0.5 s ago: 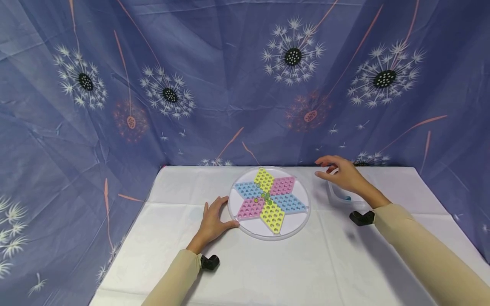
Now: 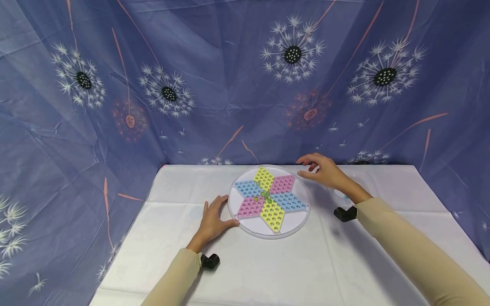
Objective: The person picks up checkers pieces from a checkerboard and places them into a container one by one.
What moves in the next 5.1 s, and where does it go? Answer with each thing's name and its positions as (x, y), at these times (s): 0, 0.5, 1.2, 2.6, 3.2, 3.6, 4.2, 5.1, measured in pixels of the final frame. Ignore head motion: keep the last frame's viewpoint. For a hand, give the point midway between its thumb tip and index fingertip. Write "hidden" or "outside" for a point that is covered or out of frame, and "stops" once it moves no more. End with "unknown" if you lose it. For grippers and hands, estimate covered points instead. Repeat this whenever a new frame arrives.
green marble: (268, 194) (268, 194) (268, 194) (268, 193) (268, 193) (268, 193) (271, 184) (273, 176)
right hand: (303, 169) (285, 172) (275, 177) (272, 194) (272, 195) (273, 195) (276, 186) (277, 179)

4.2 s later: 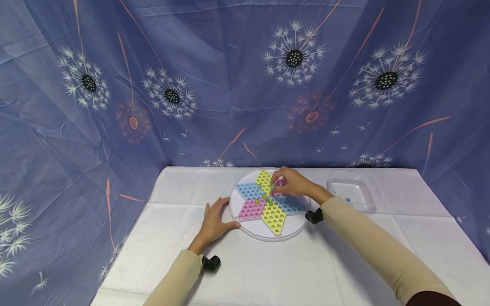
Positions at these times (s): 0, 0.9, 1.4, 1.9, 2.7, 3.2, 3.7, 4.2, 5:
green marble: (273, 186) (274, 178) (285, 174) (306, 171) (338, 174) (340, 177) (339, 180) (338, 181) hidden
right hand: (277, 188) (279, 181) (289, 177) (311, 173) (343, 175) (345, 177) (343, 180) (343, 181) (341, 176)

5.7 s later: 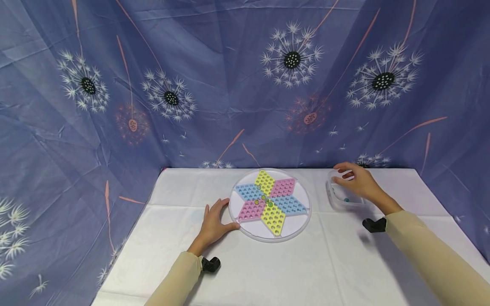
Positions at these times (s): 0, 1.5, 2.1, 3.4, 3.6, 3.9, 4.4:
right hand: (338, 173) (303, 178) (285, 186) (276, 205) stops

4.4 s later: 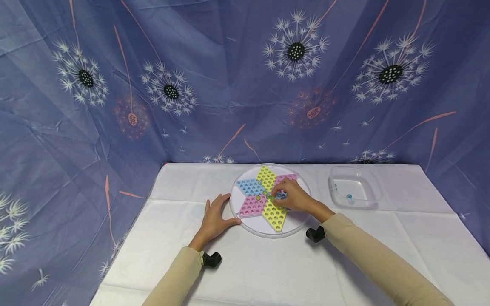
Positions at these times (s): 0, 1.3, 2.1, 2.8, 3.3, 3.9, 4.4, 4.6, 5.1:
green marble: (273, 199) (272, 180) (288, 171) (328, 167) (344, 169) (346, 173) (344, 176) stops
right hand: (278, 200) (276, 181) (292, 174) (332, 168) (349, 170) (350, 174) stops

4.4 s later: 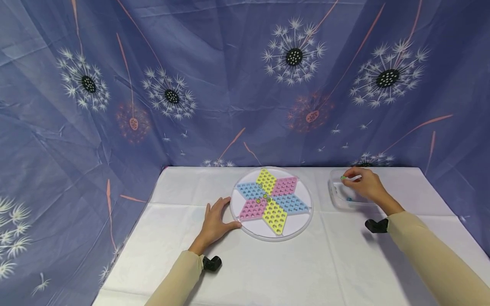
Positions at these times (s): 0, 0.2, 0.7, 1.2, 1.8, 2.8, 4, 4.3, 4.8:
green marble: (343, 178) (342, 178) (343, 176) (348, 203) stops
right hand: (347, 179) (347, 179) (347, 178) (346, 174) (344, 172) (318, 168) (288, 177) (283, 179) (275, 188)

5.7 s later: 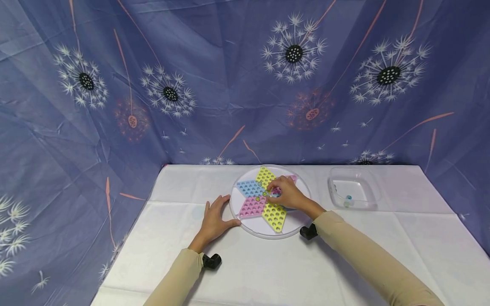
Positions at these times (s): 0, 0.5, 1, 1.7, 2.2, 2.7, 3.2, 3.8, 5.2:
yellow-green marble: (268, 196) (268, 196) (269, 196) (269, 193) (267, 183) (267, 180) (272, 178) (292, 174) (338, 173)
right hand: (271, 197) (273, 198) (273, 198) (273, 195) (271, 185) (269, 182) (275, 180) (296, 176) (342, 174)

